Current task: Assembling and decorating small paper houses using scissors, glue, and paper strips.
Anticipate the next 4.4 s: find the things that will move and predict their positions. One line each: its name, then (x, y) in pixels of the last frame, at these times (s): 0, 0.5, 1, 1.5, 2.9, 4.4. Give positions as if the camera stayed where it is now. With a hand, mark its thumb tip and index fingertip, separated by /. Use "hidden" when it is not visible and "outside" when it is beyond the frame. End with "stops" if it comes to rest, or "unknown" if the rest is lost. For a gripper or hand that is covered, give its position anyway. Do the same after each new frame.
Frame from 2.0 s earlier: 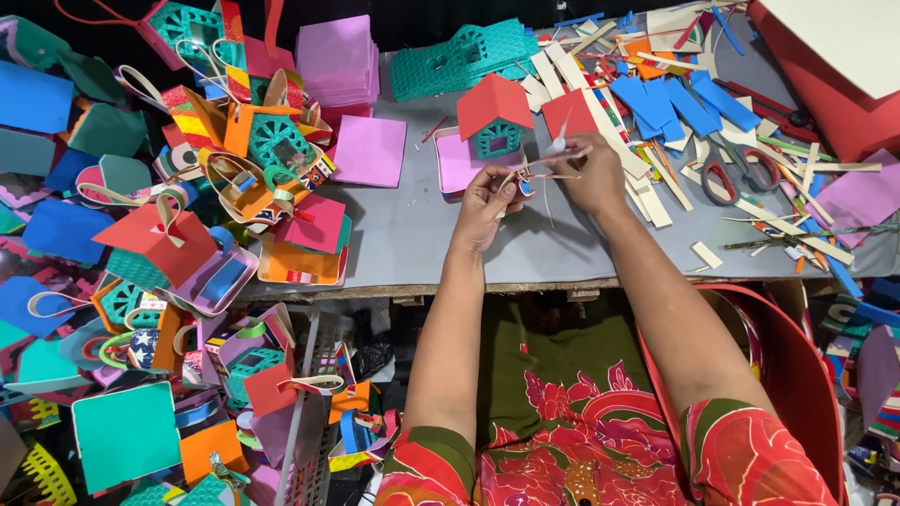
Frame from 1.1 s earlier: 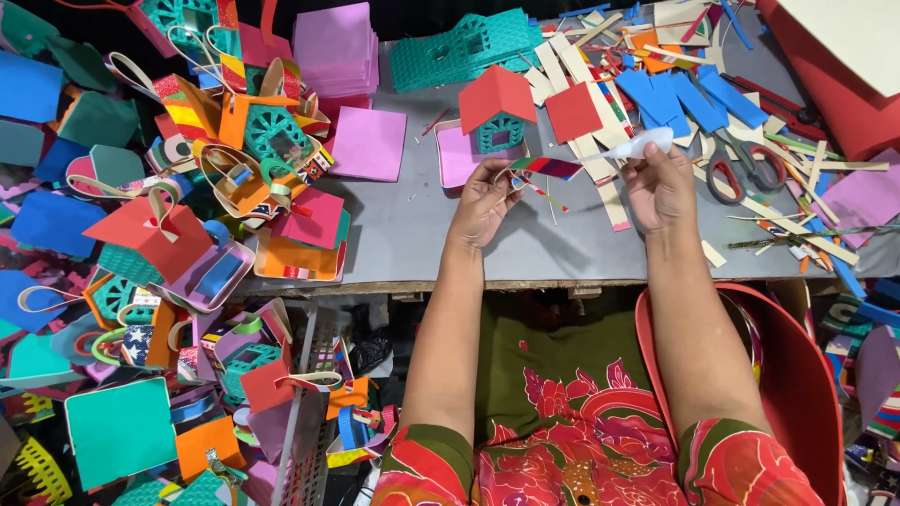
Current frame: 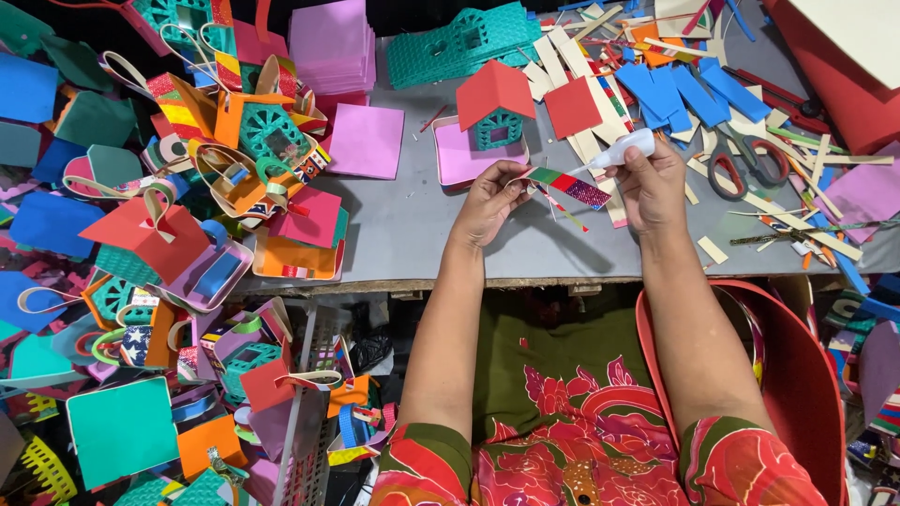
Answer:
small white glue bottle: (627, 148) (628, 148) (628, 147) (627, 147) (635, 144) (566, 150)
multicolored paper strip arch with small blue swing: (554, 186) (555, 187) (555, 187) (555, 187) (536, 164) (548, 168)
right hand: (624, 147)/(624, 141) (624, 147)/(626, 140) (625, 145)/(627, 140) (624, 146)/(626, 140) (630, 144)/(637, 136) (583, 169)/(578, 171)

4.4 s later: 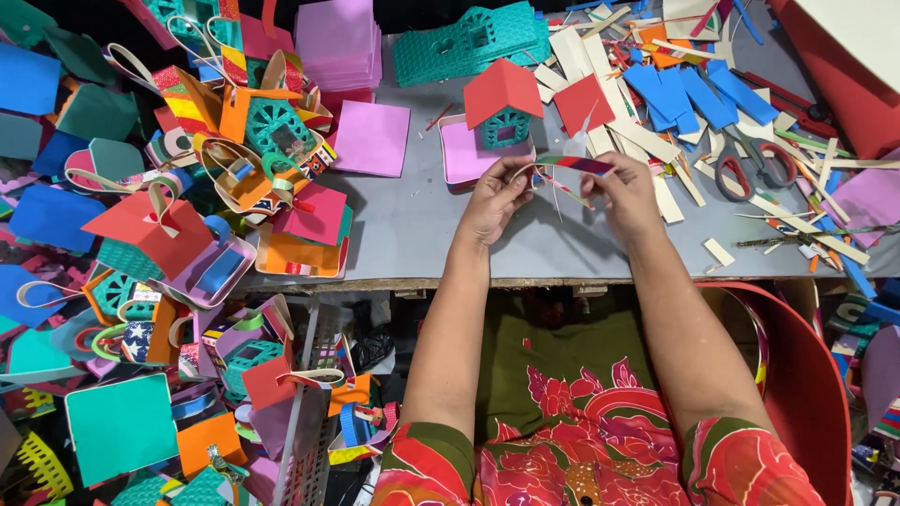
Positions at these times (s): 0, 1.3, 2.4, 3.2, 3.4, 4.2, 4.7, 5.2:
multicolored paper strip arch with small blue swing: (554, 169) (557, 187) (559, 186) (561, 187) (562, 188) (558, 178) (552, 182) (550, 180)
right hand: (589, 171)/(584, 173) (557, 199)/(555, 205) (552, 203)/(554, 204) (547, 205)/(552, 204) (542, 200)/(548, 200) (545, 195)/(546, 193) (540, 201)/(544, 196) (537, 201)/(545, 197)

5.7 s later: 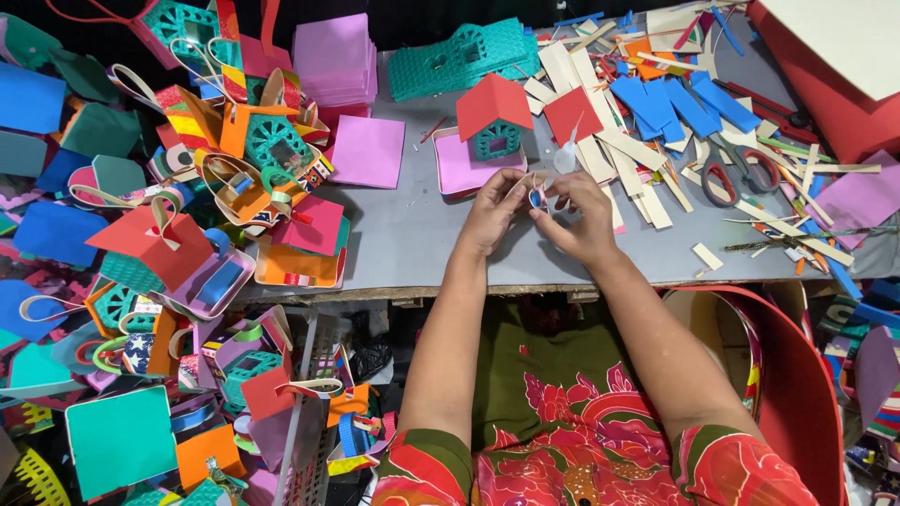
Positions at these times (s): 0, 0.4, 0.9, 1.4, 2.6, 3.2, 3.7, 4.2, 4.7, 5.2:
multicolored paper strip arch with small blue swing: (539, 190) (542, 217) (527, 225) (515, 172) (521, 191) (516, 198) (518, 195) (512, 197) (519, 191) (516, 185)
left hand: (527, 186)/(530, 178) (529, 194)/(523, 191) (528, 200)/(537, 181) (469, 198)/(462, 181) (494, 200)/(502, 179) (499, 202)/(501, 188) (501, 203)/(500, 185) (499, 201)/(500, 181) stops
right hand: (529, 207)/(545, 196) (555, 193)/(544, 186) (555, 191)/(550, 182) (573, 177)/(574, 158) (543, 200)/(540, 183) (535, 210)/(537, 195) (537, 200)/(537, 183) (530, 200)/(528, 180) (536, 193)/(535, 173) (539, 197)/(537, 171)

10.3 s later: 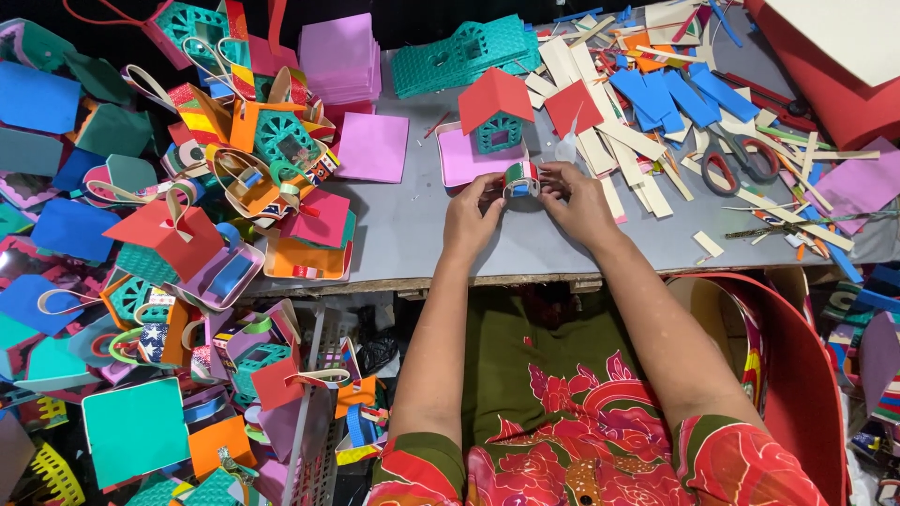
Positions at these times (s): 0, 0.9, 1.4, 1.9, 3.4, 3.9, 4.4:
multicolored paper strip arch with small blue swing: (520, 179) (520, 178) (520, 178) (519, 179) (518, 176) (514, 171) (504, 194)
right hand: (545, 197)/(539, 169) (546, 196)/(545, 178) (543, 195)/(542, 183) (543, 197)/(541, 183) (543, 194)/(540, 183) (558, 177)/(552, 171) (552, 182)/(540, 180)

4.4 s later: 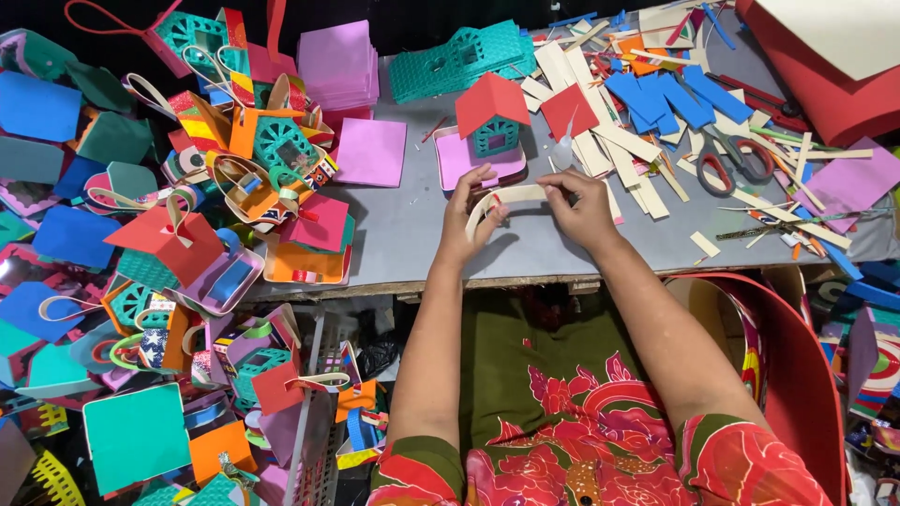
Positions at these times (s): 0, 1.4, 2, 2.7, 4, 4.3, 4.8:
small white glue bottle: (562, 152) (562, 152) (570, 144) (612, 168) (579, 165) stops
multicolored paper strip arch with small blue swing: (501, 197) (415, 196) (434, 190) stops
teal house with red roof on purple base: (488, 132) (502, 160) stops
left hand: (510, 204)/(490, 167) (411, 190)/(410, 188) (433, 184)/(433, 178) stops
right hand: (548, 184)/(536, 182) (527, 226)/(540, 196) (565, 157)/(578, 137) (605, 170)/(609, 153) (567, 165)/(571, 156) stops

